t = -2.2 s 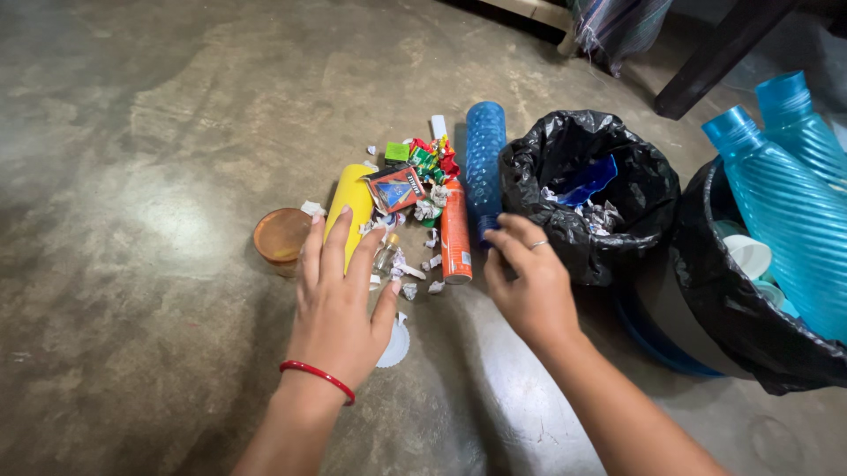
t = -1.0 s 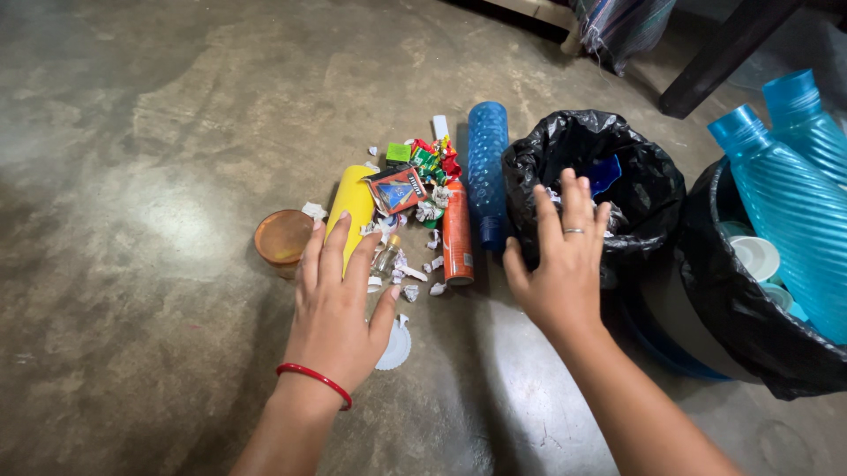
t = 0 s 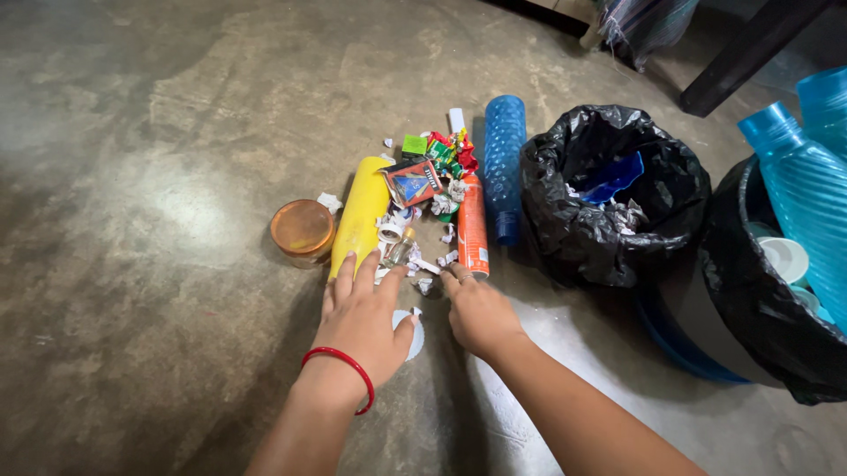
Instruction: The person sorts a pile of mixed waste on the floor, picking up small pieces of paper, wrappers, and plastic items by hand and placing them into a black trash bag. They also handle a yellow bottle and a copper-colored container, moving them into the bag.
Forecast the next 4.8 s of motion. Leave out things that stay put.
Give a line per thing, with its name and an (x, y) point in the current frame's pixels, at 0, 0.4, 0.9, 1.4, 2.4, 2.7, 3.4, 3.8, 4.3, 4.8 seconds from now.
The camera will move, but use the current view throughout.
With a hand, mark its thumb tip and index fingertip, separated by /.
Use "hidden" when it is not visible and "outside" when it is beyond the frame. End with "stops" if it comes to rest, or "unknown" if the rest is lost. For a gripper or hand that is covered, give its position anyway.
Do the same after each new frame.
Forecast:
left hand: (411, 320)/(402, 265) (410, 321)/(401, 268) (413, 303)/(402, 250) (406, 272)/(389, 213) (406, 273)/(389, 215) (403, 277)/(387, 221) (408, 299)/(394, 241) (410, 303)/(401, 254) stops
right hand: (463, 305)/(447, 274) (459, 306)/(448, 293) (464, 293)/(453, 284) (514, 240)/(527, 197) (537, 249)/(587, 189) (533, 248)/(585, 189) (458, 290)/(459, 241) (450, 302)/(438, 271) (452, 302)/(442, 272) (448, 296)/(438, 266)

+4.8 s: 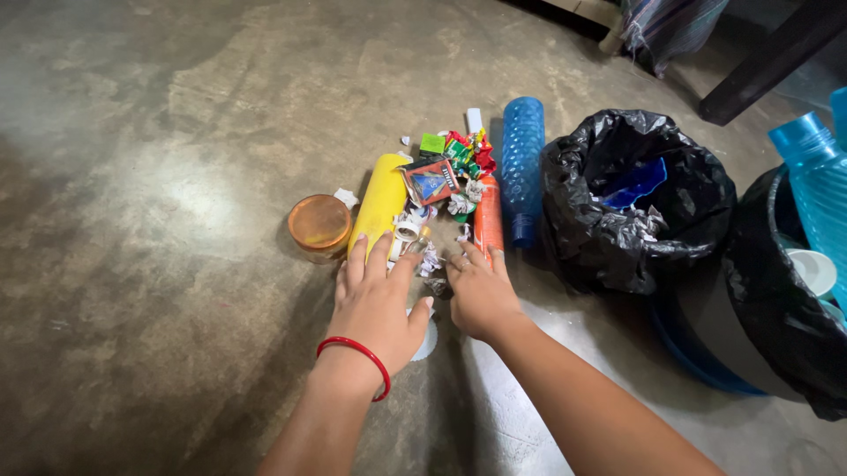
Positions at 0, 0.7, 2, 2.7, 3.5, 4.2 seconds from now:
twisted white paper strip: (442, 263) (550, 147) hidden hidden hidden hidden
crumpled grey paper ball: (439, 287) (439, 287) (439, 287) hidden hidden (555, 185)
left hand: (426, 302)/(416, 251) (419, 245)/(384, 180) (410, 275)/(390, 216) (408, 297)/(399, 236) (409, 280)/(393, 224) (443, 259)/(427, 186)
right hand: (462, 295)/(451, 265) (527, 224)/(553, 164) (489, 267)/(500, 217) (445, 307)/(424, 281) (460, 301)/(447, 289) (530, 256)/(551, 193)

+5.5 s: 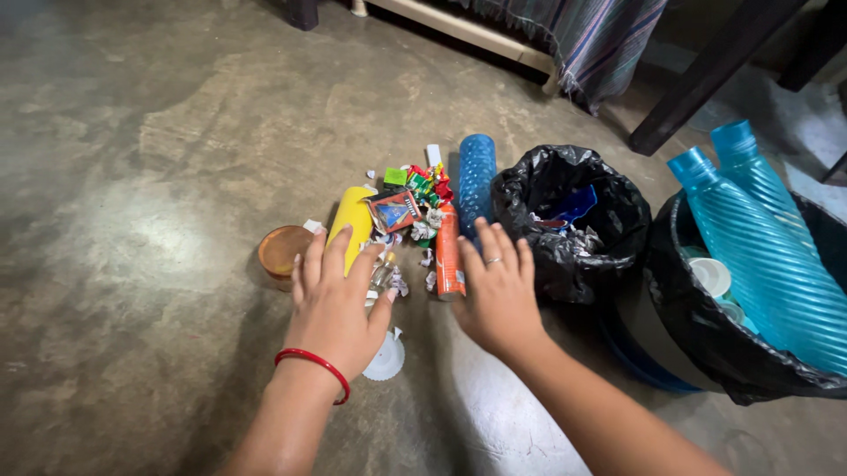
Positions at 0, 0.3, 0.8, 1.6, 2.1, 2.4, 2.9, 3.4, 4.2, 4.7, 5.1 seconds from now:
clear jar with copper lid: (282, 254) (282, 254) (282, 254) (282, 254) (274, 246) (270, 245) (320, 249) (527, 254) (733, 267) (714, 259) (710, 257)
left hand: (388, 294)/(375, 244) (381, 307)/(377, 255) (369, 314)/(359, 261) (307, 298)/(284, 247) (314, 290)/(280, 246) (312, 286)/(277, 240) (322, 255)/(287, 258) (541, 271)/(500, 249) (830, 294)/(753, 255) (786, 285)/(724, 261) (732, 272)/(678, 248)
right hand: (458, 297)/(465, 238) (424, 332)/(412, 282) (390, 325)/(381, 277) (309, 299)/(303, 238) (270, 272)/(283, 231) (276, 263)/(282, 219) (310, 291)/(339, 207) (532, 308)/(570, 219) (754, 274)/(832, 255) (768, 258)/(793, 250) (740, 257)/(803, 219)

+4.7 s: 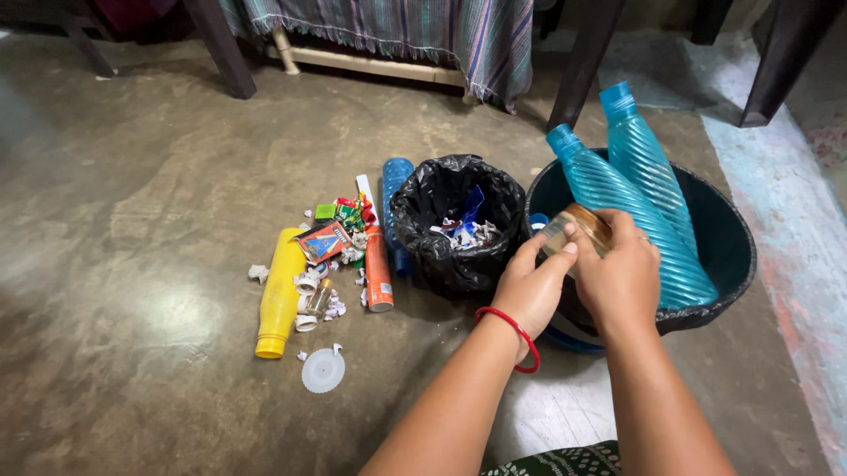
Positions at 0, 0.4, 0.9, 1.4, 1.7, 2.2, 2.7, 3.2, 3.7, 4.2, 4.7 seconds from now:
small white bottle cap: (307, 283) (307, 283) (307, 283) (307, 283) (307, 283) (305, 281) (302, 278) (300, 276) (403, 239) (568, 239) hidden
left hand: (572, 247)/(551, 235) (537, 244)/(517, 232) (396, 279)/(391, 259) (288, 310)/(268, 281) (272, 313)/(250, 278) (251, 295)/(228, 264) (255, 297)/(231, 266) (268, 289)/(251, 255) (316, 288)/(303, 248) (443, 292)/(433, 244) (567, 291)/(554, 232)
right hand: (569, 227)/(597, 215) (542, 230)/(580, 190) (386, 318)/(385, 260) (317, 331)/(315, 280) (307, 319)/(302, 278) (293, 297)/(284, 277) (285, 291)/(283, 278) (286, 273)/(292, 262) (394, 248)/(401, 242) (562, 233)/(570, 224) (595, 267)/(599, 256)

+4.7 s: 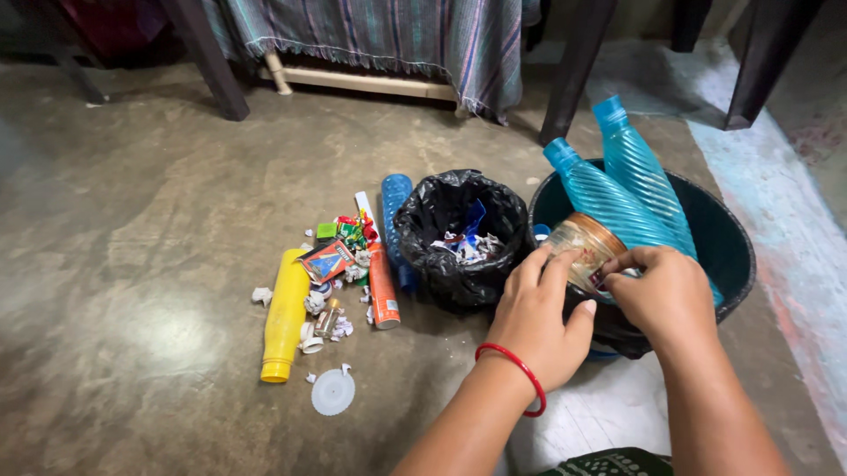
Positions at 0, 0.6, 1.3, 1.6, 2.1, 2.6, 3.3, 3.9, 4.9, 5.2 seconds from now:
round translucent plastic lid: (332, 391) (332, 391) (332, 391) (332, 391) (332, 391) (329, 391) (343, 350) (395, 251) (539, 233) (574, 249)
left hand: (590, 308)/(572, 249) (563, 303)/(556, 242) (392, 350)/(378, 299) (331, 370)/(314, 322) (298, 392)/(286, 347) (300, 402)/(286, 359) (310, 379)/(297, 338) (395, 280)/(376, 242) (526, 258)/(531, 229) (573, 276)/(575, 242)
right hand: (612, 282)/(614, 269) (570, 261)/(575, 250) (397, 349)/(389, 297) (335, 377)/(322, 330) (334, 409)/(320, 362) (336, 394)/(317, 367) (338, 360)/(335, 349) (405, 255)/(398, 240) (550, 236)/(534, 220) (595, 246)/(585, 237)

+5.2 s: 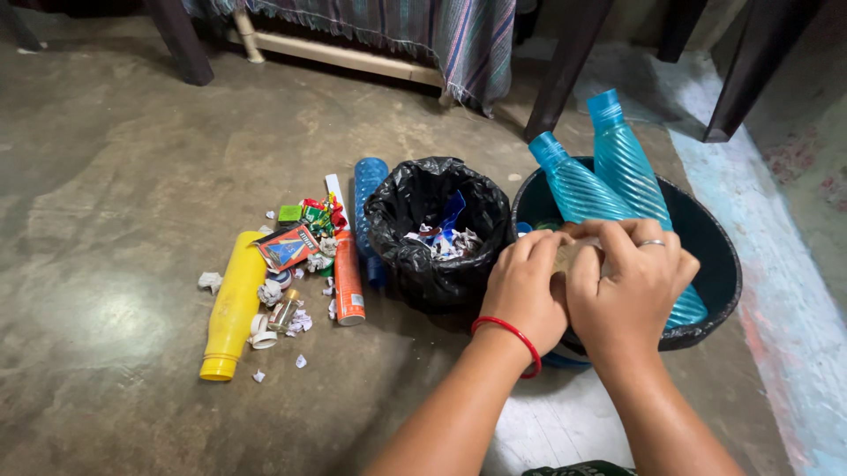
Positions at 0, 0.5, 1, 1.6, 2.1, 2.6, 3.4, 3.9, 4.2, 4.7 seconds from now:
round translucent plastic lid: (565, 249) (616, 277) hidden hidden (626, 297) (626, 297) hidden hidden hidden hidden
small glass vial with gold top: (285, 309) (285, 309) (285, 309) (285, 309) (285, 309) (285, 309) (285, 309) (281, 304) (279, 301) (275, 295)
left hand: (560, 279)/(565, 241) (577, 286)/(563, 237) (571, 299)/(556, 239) (518, 305)/(498, 245) (324, 317)/(294, 259) (246, 341)/(219, 295) (249, 332)/(237, 286) (250, 328)/(235, 283) stops
right hand: (590, 248)/(580, 237) (616, 275)/(615, 263) (624, 286)/(633, 254) (589, 280)/(615, 239) (346, 307)/(360, 251) (287, 358)/(282, 309) (275, 332)/(275, 293) (274, 321)/(287, 277) (273, 325)/(291, 284) (257, 318)/(291, 273)

